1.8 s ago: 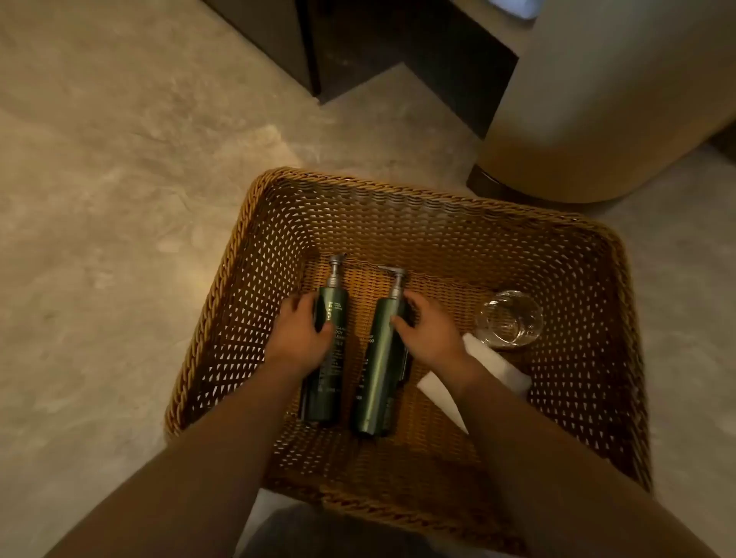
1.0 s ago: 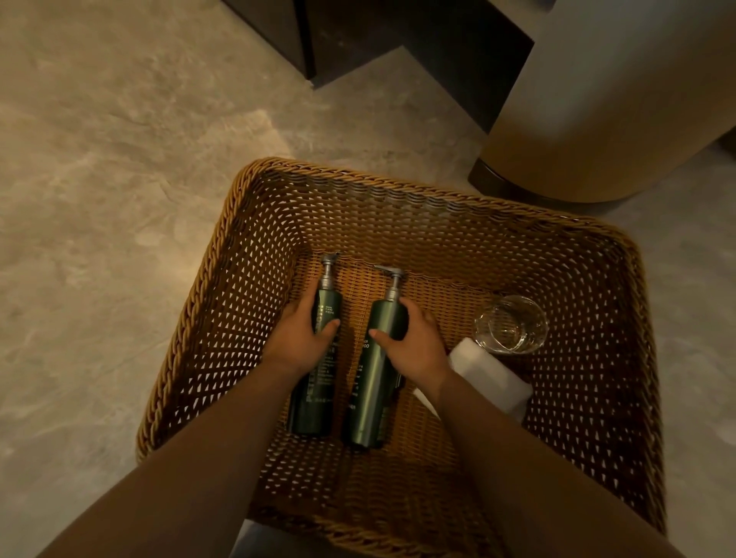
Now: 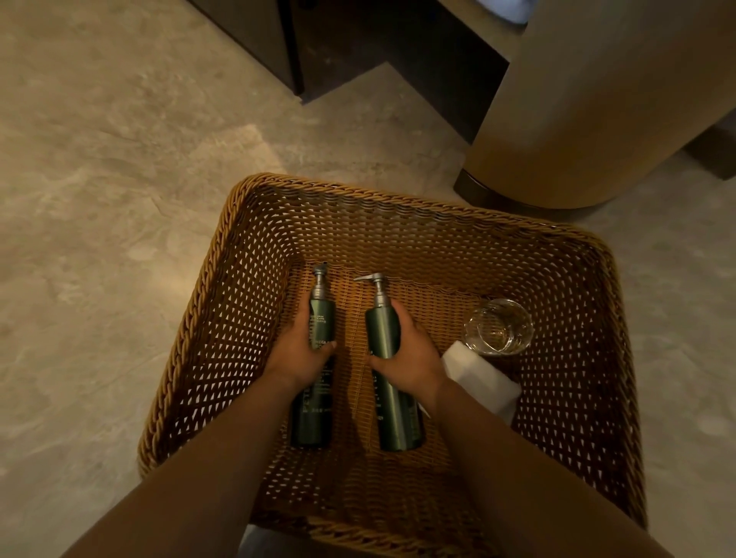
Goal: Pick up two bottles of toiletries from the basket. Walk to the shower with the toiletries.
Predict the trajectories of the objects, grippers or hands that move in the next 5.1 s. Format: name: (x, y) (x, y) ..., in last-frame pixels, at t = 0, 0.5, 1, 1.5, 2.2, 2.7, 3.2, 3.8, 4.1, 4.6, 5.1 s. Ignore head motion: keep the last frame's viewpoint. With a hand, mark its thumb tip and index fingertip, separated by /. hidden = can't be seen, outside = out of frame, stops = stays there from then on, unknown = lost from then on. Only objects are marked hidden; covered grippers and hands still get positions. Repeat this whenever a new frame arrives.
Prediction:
green body cleanser pump bottle: (316, 365) (301, 378) hidden hidden hidden hidden hidden hidden hidden hidden hidden
green shampoo pump bottle: (391, 369) (411, 379) hidden hidden hidden hidden hidden hidden hidden hidden hidden
left hand: (334, 343)/(304, 284) (319, 344)/(253, 276) unknown
right hand: (365, 358)/(393, 296) (370, 372)/(399, 276) unknown

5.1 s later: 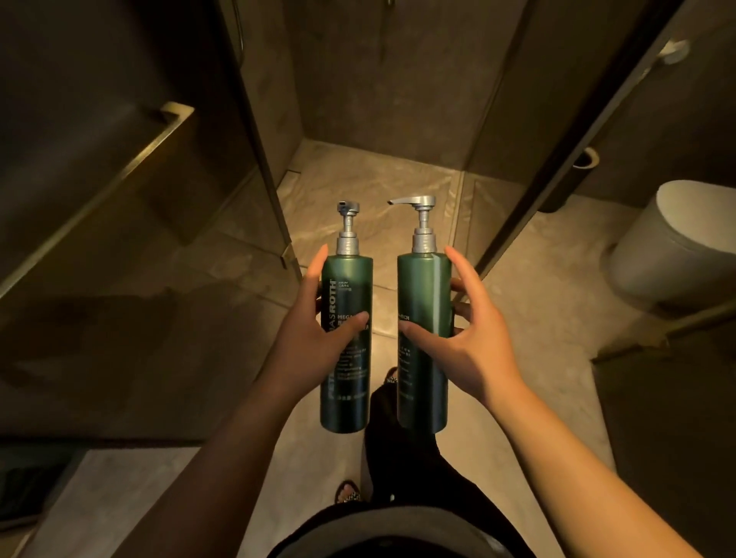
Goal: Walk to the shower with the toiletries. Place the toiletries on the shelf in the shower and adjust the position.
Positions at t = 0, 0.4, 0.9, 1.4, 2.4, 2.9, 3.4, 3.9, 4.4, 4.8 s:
green body cleanser pump bottle: (346, 329) (388, 187) (413, 119) (412, 30) outside outside outside outside outside outside
green shampoo pump bottle: (423, 328) (449, 181) (467, 107) (449, 31) outside outside outside outside outside outside
left hand: (367, 316)/(325, 243) (402, 180)/(374, 117) (422, 114)/(402, 63) (423, 27)/outside outside outside outside outside outside outside
right hand: (397, 327)/(449, 246) (429, 181)/(469, 114) (453, 106)/(487, 55) (438, 30)/outside outside outside outside outside outside outside

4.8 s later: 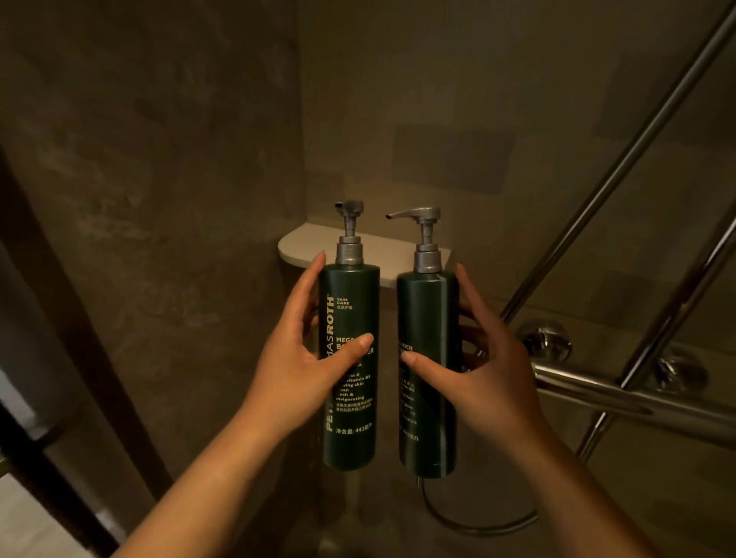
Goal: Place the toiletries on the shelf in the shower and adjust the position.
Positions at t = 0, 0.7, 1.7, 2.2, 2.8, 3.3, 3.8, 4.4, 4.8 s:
green body cleanser pump bottle: (350, 350) (402, 272) (362, 154) (359, 161) stops
green shampoo pump bottle: (428, 357) (484, 273) (419, 156) (412, 162) (413, 164) (408, 166) (402, 165) stops
left hand: (369, 344)/(324, 251) (429, 257)/(374, 148) (382, 142)/(336, 49) (379, 160)/(335, 72) (356, 193)/(327, 128) (354, 195)/(332, 142) (355, 189)/(335, 138) (361, 189)/(336, 133) (360, 191)/(336, 135)
right hand: (405, 366)/(468, 266) (460, 277)/(515, 166) (401, 153)/(455, 55) (398, 171)/(449, 83) (421, 177)/(442, 126) (403, 198)/(433, 139) (398, 196)/(425, 138) (389, 195)/(425, 142) (390, 195)/(425, 142)

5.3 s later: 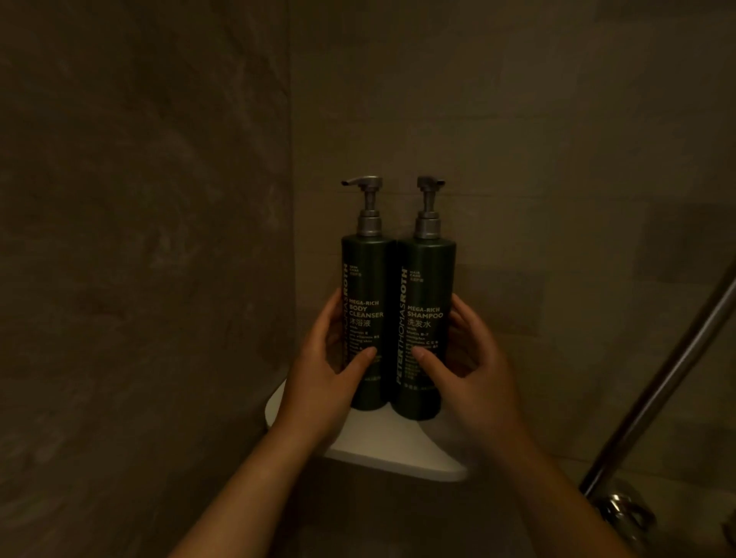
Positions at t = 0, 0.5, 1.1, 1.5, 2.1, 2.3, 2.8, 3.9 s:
left hand: (373, 349)/(345, 285) (370, 304)/(334, 240) (421, 266)/(412, 220) (422, 272)/(415, 232) (421, 274)/(414, 233) (420, 274)/(413, 233) (418, 274)/(411, 223) (382, 283)/(356, 224)
right hand: (414, 353)/(446, 290) (442, 292)/(463, 241) (439, 190)/(442, 153) (439, 180)/(431, 156) (432, 181)/(425, 159) (424, 186)/(422, 165) (421, 185)/(424, 157) (420, 279)/(440, 225)

